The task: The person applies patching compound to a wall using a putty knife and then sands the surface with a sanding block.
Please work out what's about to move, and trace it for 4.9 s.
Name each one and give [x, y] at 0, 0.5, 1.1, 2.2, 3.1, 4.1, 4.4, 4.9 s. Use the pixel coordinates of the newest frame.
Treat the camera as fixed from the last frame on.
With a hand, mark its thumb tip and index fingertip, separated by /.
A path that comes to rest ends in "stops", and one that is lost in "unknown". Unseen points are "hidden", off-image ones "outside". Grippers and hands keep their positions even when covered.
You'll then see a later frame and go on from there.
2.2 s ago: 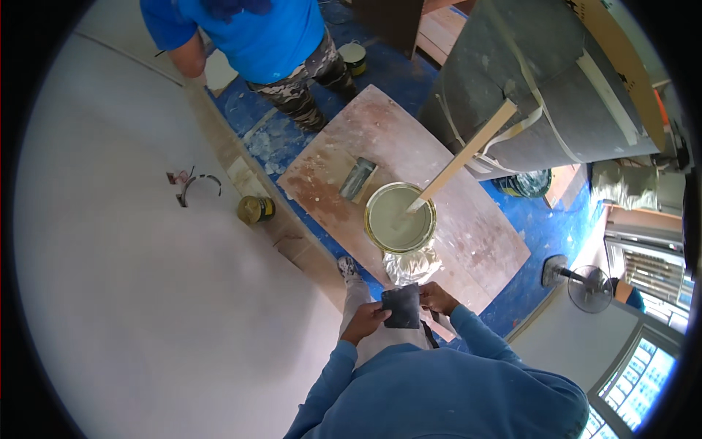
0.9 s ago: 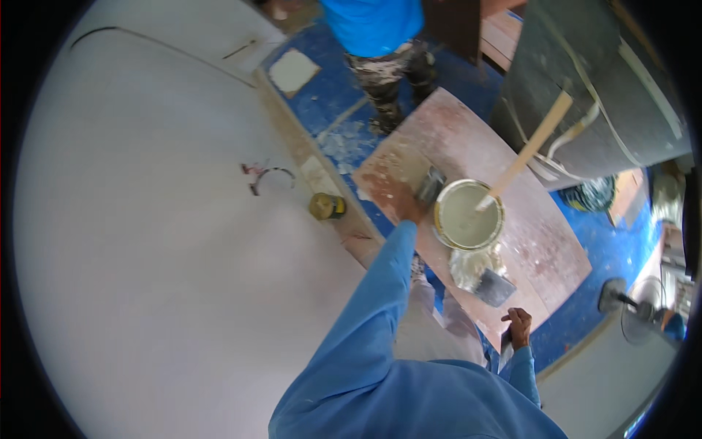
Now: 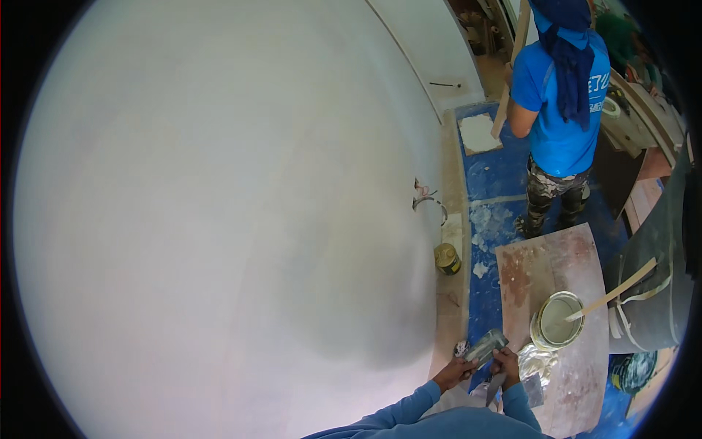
metal putty scraper blade: [495, 387] [491, 366] [459, 325] hidden hidden hidden hidden hidden
sanding block: [485, 349] [483, 333] [439, 302] [391, 214] [276, 125] [318, 80] [319, 82] [342, 85]
left hand: [476, 360]/[475, 367] [420, 308]/[416, 293] [284, 133]/[274, 111] [384, 252]/[393, 219] [271, 142]/[277, 125] [312, 97]/[321, 83] [319, 93]/[320, 83] [348, 89]/[346, 83]
right hand: [496, 349]/[496, 354] [492, 330]/[493, 329] [445, 301]/[448, 301] [432, 243]/[429, 253] [464, 284]/[467, 290] [484, 272]/[487, 278] [486, 270]/[489, 276] [478, 258]/[480, 264]

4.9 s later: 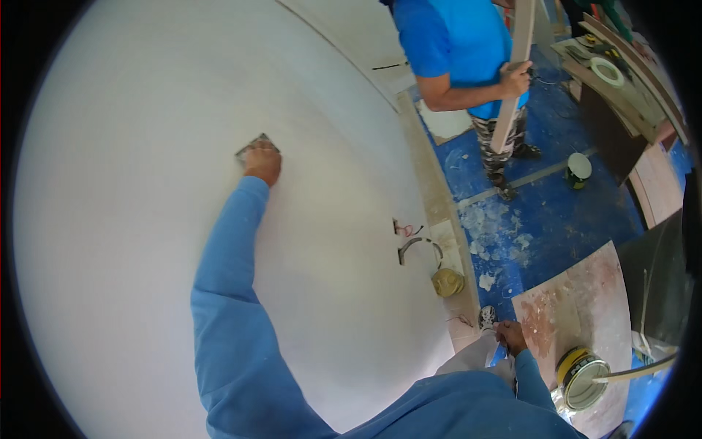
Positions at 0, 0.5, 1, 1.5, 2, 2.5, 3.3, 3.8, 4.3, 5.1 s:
metal putty scraper blade: hidden hidden hidden hidden [530, 431] outside [584, 402] outside outside outside
sanding block: [257, 151] [249, 92] [258, 91] [333, 202] [507, 363] [554, 329] stops
left hand: [270, 147]/[266, 136] [262, 96]/[259, 91] [271, 93]/[269, 94] [336, 201]/[330, 191] [496, 349]/[496, 345] [533, 351]/[532, 349] [546, 369]/[546, 365] [544, 417]/[552, 405] [544, 413]/[554, 400] [550, 415]/[562, 406]
right hand: [496, 324]/[498, 333] [512, 330]/[510, 337] [519, 333]/[515, 338] [508, 349]/[508, 356] [537, 405]/[538, 404] [567, 416]/[561, 414] [603, 380]/[595, 372] outside outside outside

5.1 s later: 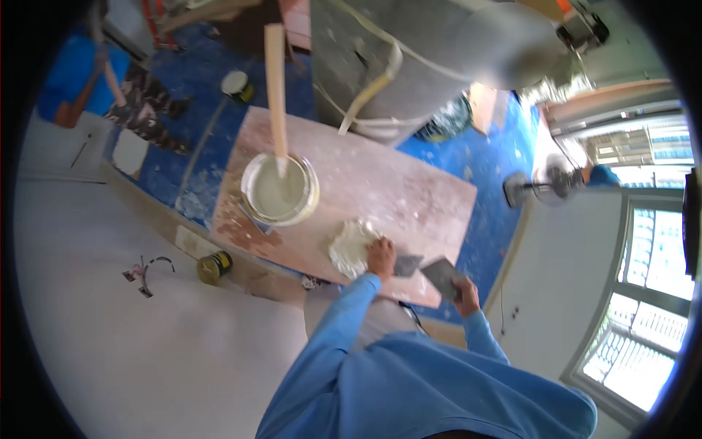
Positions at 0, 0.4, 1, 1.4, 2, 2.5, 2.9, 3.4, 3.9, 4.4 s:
metal putty scraper blade: [407, 264] [381, 262] [298, 351] [285, 389] [244, 426] [251, 435] [263, 421] [272, 405] [319, 381] [307, 373]
metal putty scraper blade: [443, 278] [434, 243] [328, 272] [285, 343] [239, 378] [227, 332] [292, 335] [275, 359] [348, 202] [341, 136]
left hand: [389, 260]/[387, 243] [368, 256]/[366, 253] [284, 334]/[282, 324] [275, 367]/[273, 357] [258, 398]/[248, 397] [260, 419]/[252, 410] [256, 397]/[247, 384] [286, 381]/[267, 368] [319, 355]/[312, 344] [302, 354]/[304, 344]
right hand: [457, 281]/[455, 275] [444, 242]/[436, 235] [339, 284]/[329, 279] [307, 348]/[273, 347] [267, 381]/[252, 378] [242, 335]/[224, 324] [304, 339]/[284, 347] [277, 367]/[274, 362] [361, 178]/[356, 173] [317, 125]/[326, 122]

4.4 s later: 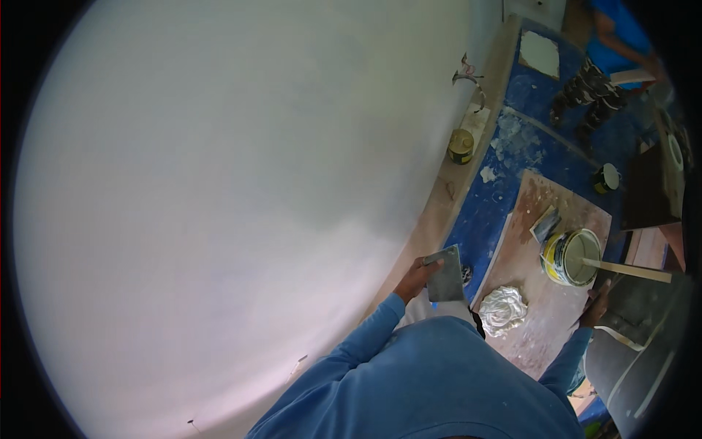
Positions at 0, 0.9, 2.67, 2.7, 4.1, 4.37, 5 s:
metal putty scraper blade: [444, 274] [480, 274] [354, 353] [352, 353] [349, 356] [350, 356] [354, 350]
metal putty scraper blade: [593, 301] [485, 253] [363, 338] [359, 337] [353, 340] [355, 338] [359, 333]
sanding block: [545, 224] [545, 224] [295, 237] [292, 236] [277, 262] [254, 270] [280, 252]
left hand: [441, 261]/[446, 261] [458, 273]/[463, 277] [336, 345]/[341, 343] [334, 347]/[339, 345] [333, 354]/[338, 356] [334, 352]/[340, 355] [338, 350]/[342, 352]
right hand: [607, 286]/[601, 287] [485, 269]/[485, 263] [330, 227]/[314, 196] [319, 220]/[304, 190] [273, 218]/[262, 187] [266, 213]/[251, 180] [298, 199]/[297, 163]

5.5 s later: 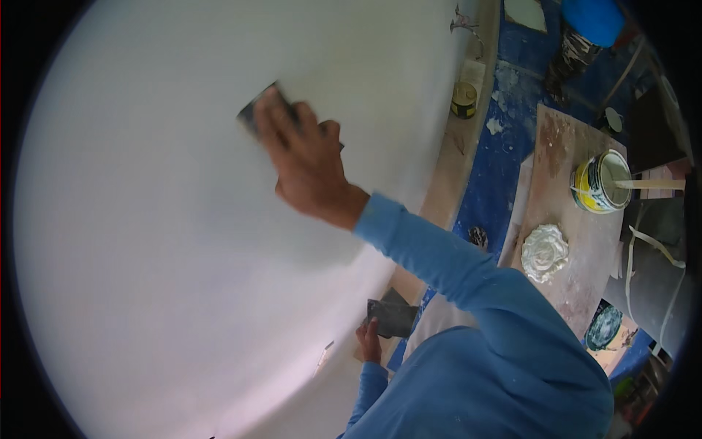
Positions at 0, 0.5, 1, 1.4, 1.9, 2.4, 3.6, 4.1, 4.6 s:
metal putty scraper blade: [391, 319] [395, 308] [404, 280] [408, 268] [408, 291] [418, 285] [431, 234] [427, 204] [456, 131]
metal putty scraper blade: [393, 297] [397, 286] [403, 262] [405, 249] [404, 273] [412, 266] [431, 214] [434, 186] [485, 150]
sanding block: [276, 119] [437, 47] [559, 186] [562, 178] [565, 166] stops
left hand: [373, 316]/[376, 321] [377, 308]/[381, 313] [390, 287]/[393, 292] [392, 279]/[395, 282] [393, 297]/[396, 305] [404, 288]/[407, 294] [416, 234]/[417, 236] [414, 199]/[415, 202] [448, 124]/[454, 123]
right hand: [298, 142]/[276, 91] [385, 74]/[392, 47] [550, 185]/[553, 170] [557, 154]/[565, 144] [533, 152]/[547, 141] [303, 138]/[345, 133] [248, 1]/outside outside [505, 103]/[512, 101]

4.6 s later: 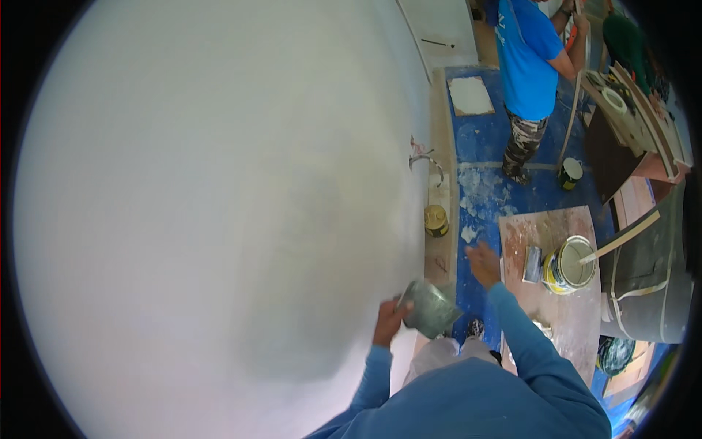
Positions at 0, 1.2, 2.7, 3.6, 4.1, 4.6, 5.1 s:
metal putty scraper blade: [427, 308] [513, 327] [550, 291] [565, 280] [565, 281] [571, 279] [568, 288]
metal putty scraper blade: [451, 316] hidden [538, 313] [559, 300] [560, 303] [567, 300] [560, 312]
long wooden stirring stick: [621, 239] [624, 239] [644, 270] [656, 295] [637, 317] [619, 339] [612, 339]
left hand: [419, 307]/[424, 300] [500, 329]/[499, 329] [539, 293]/[538, 295] [556, 277]/[555, 281] [555, 281]/[556, 284] [560, 282]/[561, 283] [558, 290]/[561, 290]
right hand: [465, 253]/[472, 244] [618, 248]/[622, 246] [670, 282]/[648, 269] unknown

